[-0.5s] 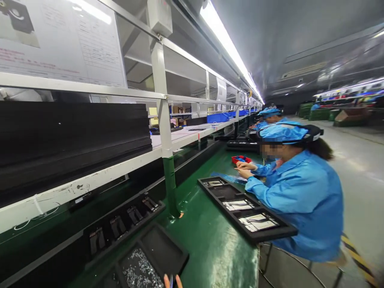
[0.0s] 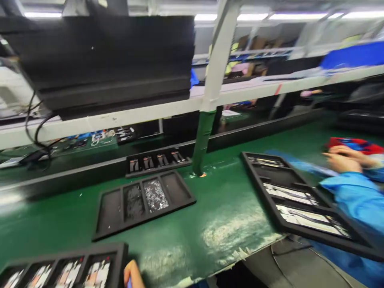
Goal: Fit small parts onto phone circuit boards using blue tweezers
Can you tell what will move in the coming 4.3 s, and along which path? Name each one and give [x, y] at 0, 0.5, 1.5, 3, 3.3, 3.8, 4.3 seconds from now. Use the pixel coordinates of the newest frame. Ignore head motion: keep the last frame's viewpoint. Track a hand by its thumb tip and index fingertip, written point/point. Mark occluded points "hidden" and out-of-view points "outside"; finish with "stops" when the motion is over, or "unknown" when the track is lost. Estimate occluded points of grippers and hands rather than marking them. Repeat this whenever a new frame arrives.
blue tweezers: hidden [232, 240] hidden [201, 194] [202, 196] [203, 206] [156, 194]
black foam tray of four phones: hidden [167, 286] hidden [143, 264] stops

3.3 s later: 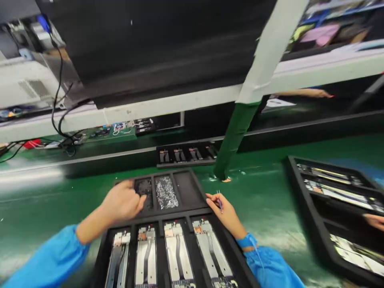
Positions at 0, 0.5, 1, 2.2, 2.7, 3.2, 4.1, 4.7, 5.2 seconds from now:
blue tweezers: [220, 204] [221, 216] [167, 195] [168, 189] [168, 202] [172, 194] [170, 198] stops
left hand: [142, 195]/[135, 201] [129, 226]/[127, 215] [136, 209]/[134, 202] [144, 219]/[142, 213] [146, 244]/[153, 228] [127, 222]/[128, 228] [111, 187]/[106, 196] [114, 187]/[108, 195] [114, 187]/[109, 194]
right hand: [208, 199]/[208, 201] [206, 209]/[212, 211] [155, 194]/[160, 198] [160, 191]/[164, 200] [158, 203]/[164, 215] [163, 192]/[167, 202] unknown

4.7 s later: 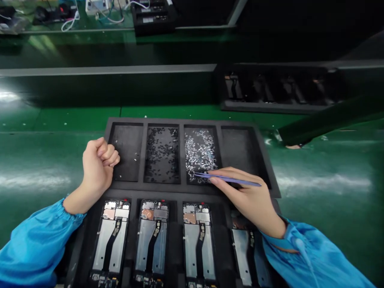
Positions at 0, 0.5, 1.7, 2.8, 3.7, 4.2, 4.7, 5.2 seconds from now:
blue tweezers: [228, 179] [225, 175] [279, 208] [251, 183] [237, 206] [238, 212] [168, 206] [166, 208]
left hand: [107, 141]/[97, 157] [107, 141]/[99, 157] [114, 144]/[102, 155] [112, 142]/[101, 156] stops
right hand: [212, 179]/[208, 177] [208, 175]/[206, 176] [258, 206]/[256, 211] [231, 179]/[224, 181] [220, 194]/[215, 193] [216, 198]/[209, 196] [153, 206]/[148, 207] [151, 207]/[148, 207]

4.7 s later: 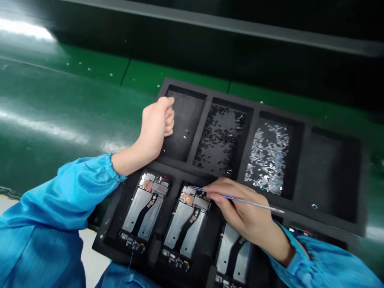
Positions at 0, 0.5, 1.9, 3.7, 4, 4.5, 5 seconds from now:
blue tweezers: [239, 200] [232, 201] [307, 202] [163, 176] [164, 179] [206, 162] [248, 145]
right hand: [211, 193]/[203, 191] [206, 193]/[200, 191] [289, 193]/[281, 187] [149, 176]/[148, 178] [151, 179]/[148, 180] [182, 162]/[172, 157] [224, 144]/[220, 148]

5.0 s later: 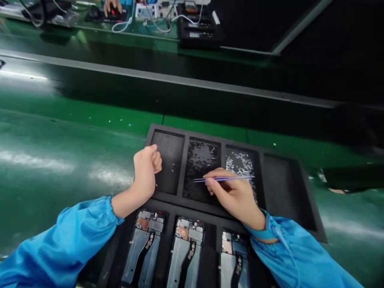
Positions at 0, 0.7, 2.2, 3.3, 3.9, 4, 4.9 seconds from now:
blue tweezers: [223, 179] [226, 180] [204, 213] [253, 196] [325, 196] [317, 191] [249, 177]
left hand: [158, 147]/[148, 162] [161, 146]/[150, 161] [175, 226]/[179, 218] [175, 227]/[183, 218] [177, 227]/[187, 220] [176, 226]/[187, 220] [179, 239]/[186, 219]
right hand: [206, 178]/[203, 181] [209, 180]/[208, 181] [193, 212]/[199, 226] [224, 197]/[225, 205] [297, 189]/[287, 195] [287, 186]/[278, 190] [235, 177]/[233, 183]

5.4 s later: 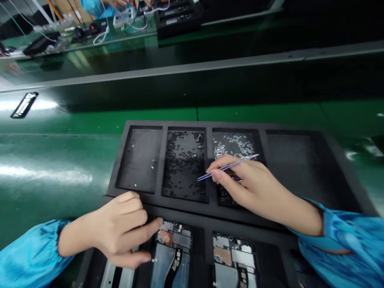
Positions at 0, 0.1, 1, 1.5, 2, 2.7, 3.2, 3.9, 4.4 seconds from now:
blue tweezers: [228, 167] [225, 167] [296, 245] [267, 228] [270, 231] [276, 231] [285, 232] [301, 234] [371, 229]
left hand: [147, 251]/[161, 223] [145, 244]/[159, 223] [205, 276]/[206, 258] [198, 253]/[215, 241] [197, 254]/[216, 242] [197, 254]/[218, 240] [197, 254]/[220, 241] [204, 257]/[220, 239] [205, 259]/[219, 240]
right hand: [211, 170]/[210, 176] [210, 169]/[211, 177] [273, 240]/[264, 256] [253, 230]/[249, 243] [255, 234]/[256, 249] [255, 231]/[255, 245] unknown

